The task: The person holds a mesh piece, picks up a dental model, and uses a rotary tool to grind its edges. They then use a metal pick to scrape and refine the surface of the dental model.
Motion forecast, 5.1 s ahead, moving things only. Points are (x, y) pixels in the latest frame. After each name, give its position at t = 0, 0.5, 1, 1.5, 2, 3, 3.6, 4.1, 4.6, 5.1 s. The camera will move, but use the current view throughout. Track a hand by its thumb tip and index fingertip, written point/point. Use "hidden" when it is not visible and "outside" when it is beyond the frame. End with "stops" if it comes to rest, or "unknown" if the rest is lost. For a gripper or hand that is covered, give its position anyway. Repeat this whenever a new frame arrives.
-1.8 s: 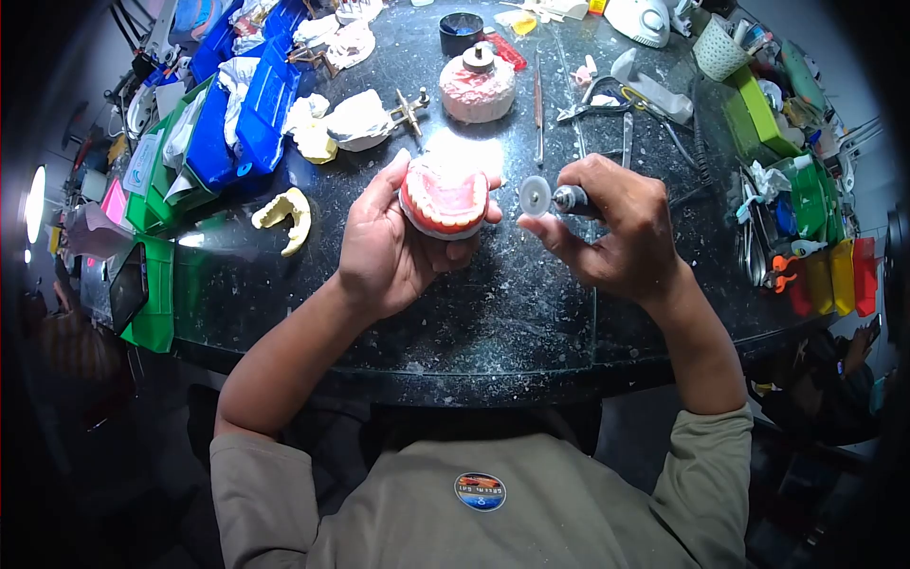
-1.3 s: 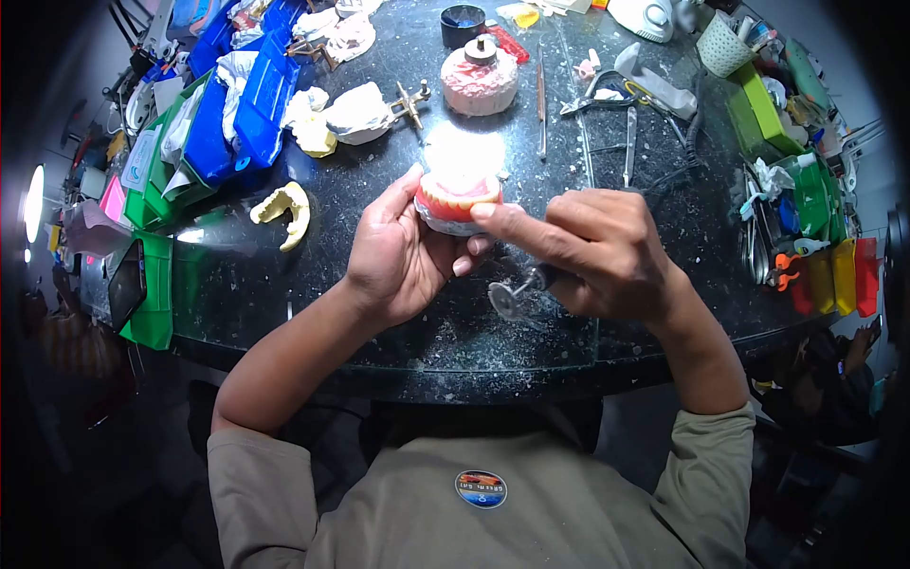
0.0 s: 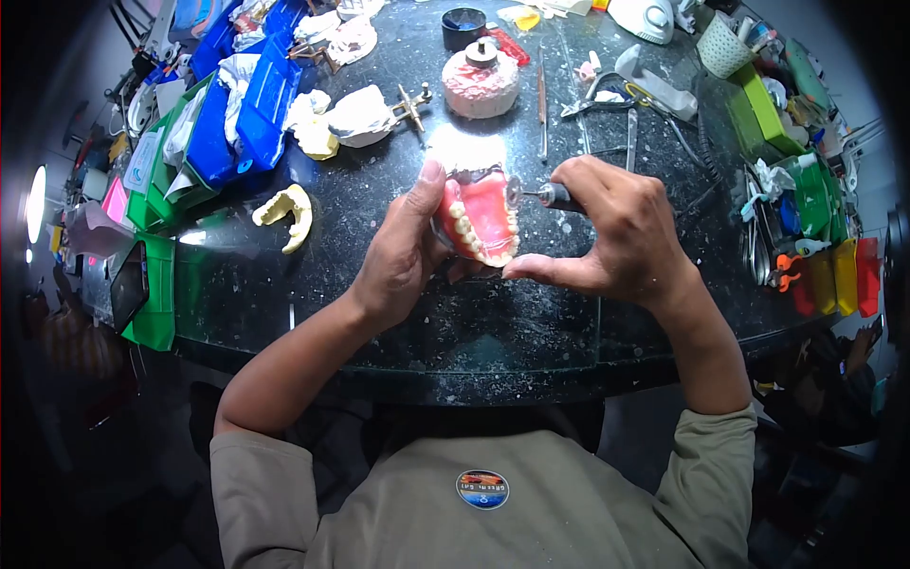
rotary handpiece with grinding disc: (563, 196) (556, 205) (555, 204) (554, 204) (554, 203) (551, 208) (549, 213) (548, 216) stops
left hand: (410, 166)/(493, 184) (435, 172)/(495, 189) (454, 175)/(496, 198) (445, 172)/(495, 190) (456, 174)/(488, 210) (457, 175)/(499, 193) (456, 172)/(498, 192) (455, 172)/(494, 192) (452, 168)/(490, 198) (448, 164)/(479, 207)
right hand: (513, 274)/(566, 193) (510, 284)/(572, 209) (508, 282)/(574, 211) (507, 283)/(572, 212) (506, 282)/(572, 206) (510, 278)/(569, 212) (507, 283)/(567, 215) (505, 281)/(565, 218) (504, 282)/(568, 223) (505, 276)/(570, 225)

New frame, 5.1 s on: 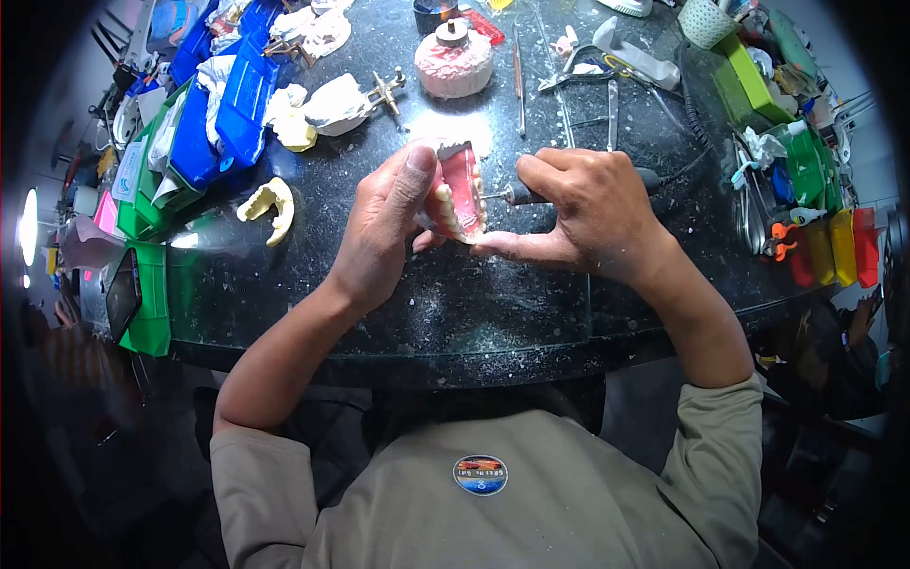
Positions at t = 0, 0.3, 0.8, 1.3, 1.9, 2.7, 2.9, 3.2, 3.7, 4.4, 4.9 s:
rotary handpiece with grinding disc: (526, 193) (527, 195) (532, 178) (530, 176) (529, 177) (532, 173) (531, 177) (529, 181) stops
right hand: (487, 252)/(551, 196) (484, 252)/(551, 198) (489, 246)/(554, 183) (489, 249)/(551, 181) (486, 257)/(547, 181) (488, 252)/(549, 177) (485, 255)/(549, 182) stops

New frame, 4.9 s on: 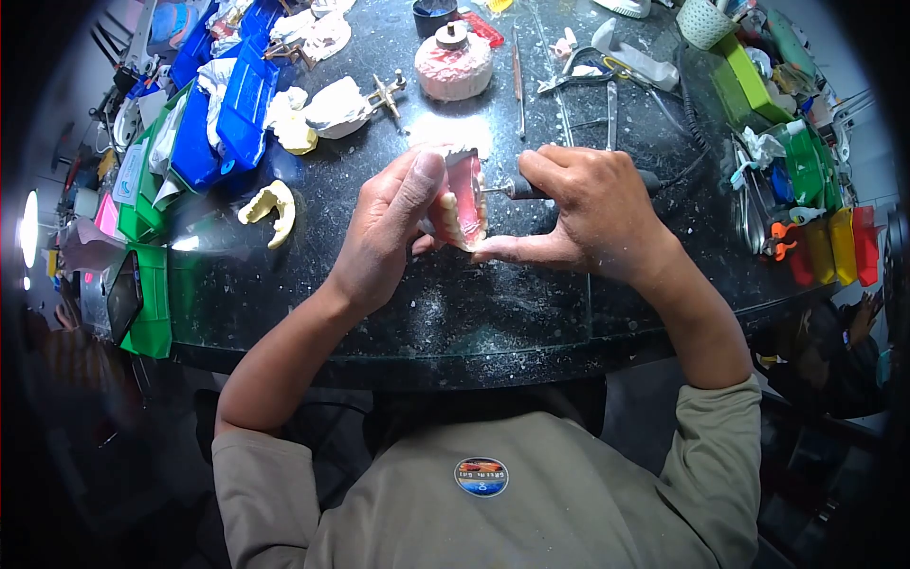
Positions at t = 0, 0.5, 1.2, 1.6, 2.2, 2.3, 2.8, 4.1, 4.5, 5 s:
pink denture on plaster model: (461, 199) (460, 197) (455, 192) (459, 196) (460, 197) (459, 197) (454, 192) (443, 174) (452, 185) (453, 190)
rotary handpiece with grinding disc: (528, 188) (527, 191) (527, 191) (526, 192) (528, 191) (527, 192) (525, 196) (553, 160) (537, 187) (533, 193)
left hand: (422, 144)/(463, 176) (417, 144)/(447, 188) (407, 139)/(438, 185) (416, 144)/(446, 188) (419, 144)/(461, 177) (416, 144)/(458, 178) (413, 141)/(440, 190) (374, 139)/(436, 141) (396, 136)/(438, 170) (406, 141)/(439, 179)
right hand: (489, 255)/(548, 191) (486, 259)/(549, 196) (487, 252)/(550, 193) (486, 256)/(550, 196) (487, 256)/(547, 191) (486, 256)/(546, 191) (486, 253)/(547, 197) (499, 222)/(554, 165) (489, 248)/(550, 191) (491, 250)/(556, 197)

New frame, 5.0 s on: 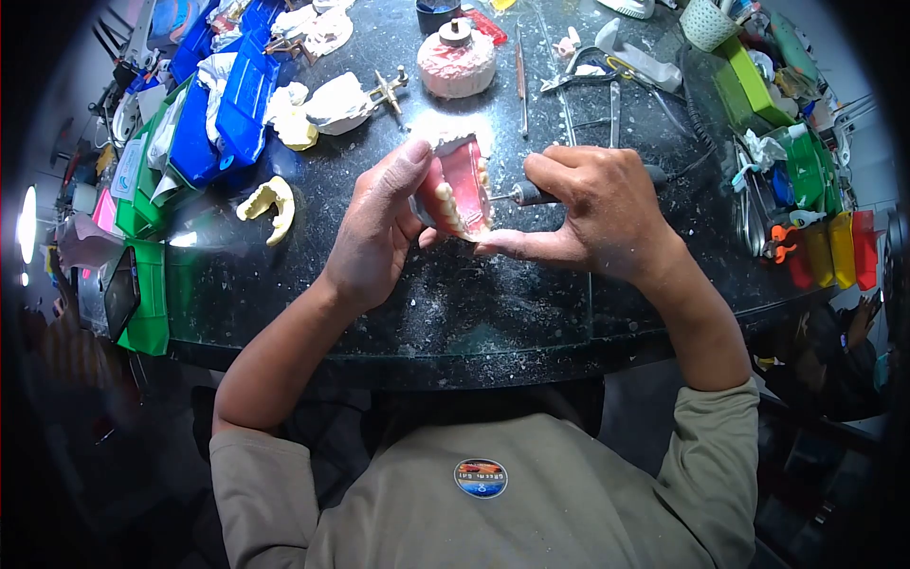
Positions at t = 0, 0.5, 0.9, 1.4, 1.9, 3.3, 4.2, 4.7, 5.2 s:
rotary handpiece with grinding disc: (536, 192) (535, 192) (535, 190) (537, 182) (535, 189) (559, 157) (536, 179) (535, 181) (542, 166)
left hand: (409, 138)/(442, 176) (410, 142)/(445, 181) (419, 144)/(448, 186) (426, 144)/(461, 180) (419, 143)/(448, 190) (380, 136)/(434, 132) (404, 132)/(474, 164) stops
right hand: (494, 249)/(560, 196) (493, 253)/(559, 195) (494, 253)/(562, 194) (498, 249)/(561, 188) (494, 253)/(561, 193) (506, 226)/(570, 169) (494, 260)/(553, 180) (494, 261)/(553, 183) (495, 254)/(557, 171)

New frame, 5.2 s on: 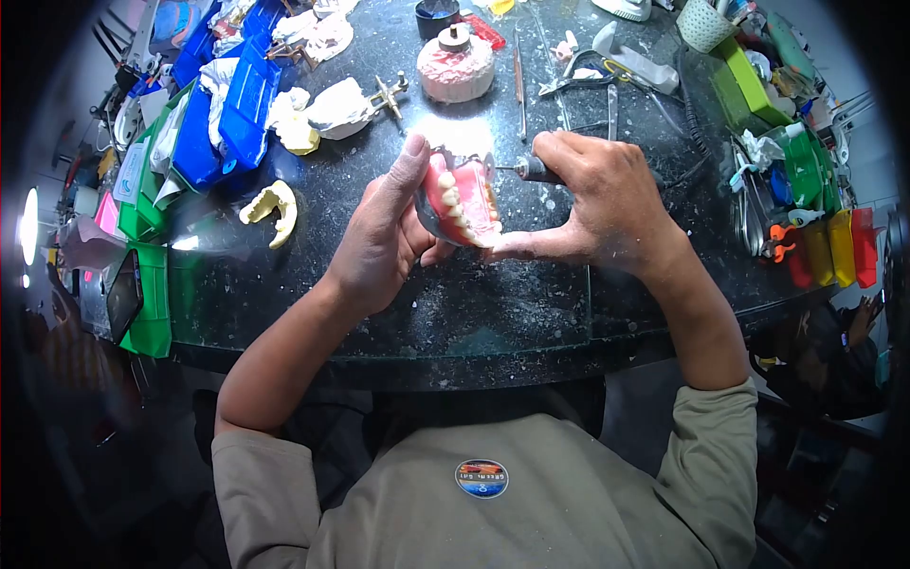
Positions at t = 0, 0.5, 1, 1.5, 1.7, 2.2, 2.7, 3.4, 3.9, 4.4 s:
pink denture on plaster model: (461, 198) (452, 179) (459, 164) (450, 164) (458, 175) (462, 184) (461, 184) (451, 173) (455, 178) (458, 181)
rotary handpiece with grinding disc: (540, 169) (555, 149) (579, 136) (558, 166) (542, 184) (538, 190) (537, 192) (544, 176) (538, 189) (537, 192)
left hand: (406, 133)/(469, 168) (388, 133)/(452, 150) (411, 179)/(440, 113) (399, 141)/(444, 129) (404, 142)/(443, 165) (424, 149)/(447, 185) (423, 150)/(447, 184) (381, 140)/(449, 141) (401, 142)/(443, 168) (409, 149)/(439, 181)
right hand: (495, 256)/(555, 174) (501, 232)/(566, 159) (523, 186)/(579, 145) (523, 200)/(562, 164) (498, 241)/(559, 185) (497, 244)/(561, 192) (494, 246)/(563, 195) (490, 242)/(556, 180) (495, 236)/(560, 193) (492, 243)/(558, 195)

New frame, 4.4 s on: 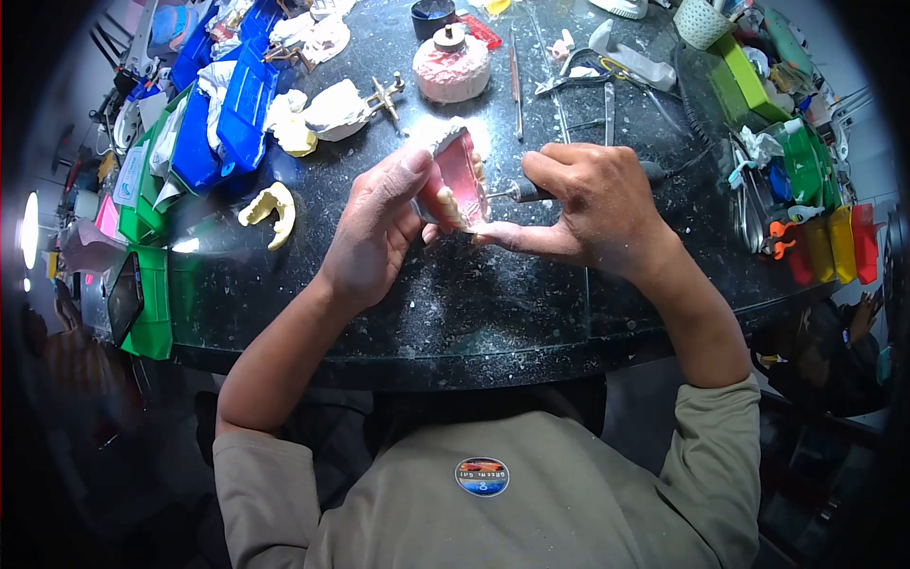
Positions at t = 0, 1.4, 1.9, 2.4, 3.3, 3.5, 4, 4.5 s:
pink denture on plaster model: (454, 181) (454, 162) (453, 164) (454, 163) (455, 165) (455, 163) (455, 156) (462, 166)
rotary handpiece with grinding disc: (533, 191) (553, 162) (549, 165) (547, 163) (545, 167) (550, 161) (560, 149) (561, 159)
left hand: (404, 149)/(435, 181) (392, 190)/(427, 112) (418, 200)/(431, 109) (424, 202)/(432, 107) (425, 203)/(434, 107) (422, 199)/(431, 107) (452, 215)/(418, 103) (464, 227)/(451, 115)
right hand: (488, 242)/(555, 194) (496, 221)/(558, 169) (498, 214)/(561, 173) (499, 211)/(564, 176) (496, 215)/(559, 179) (497, 212)/(558, 173) (504, 200)/(564, 162) (508, 209)/(570, 169)

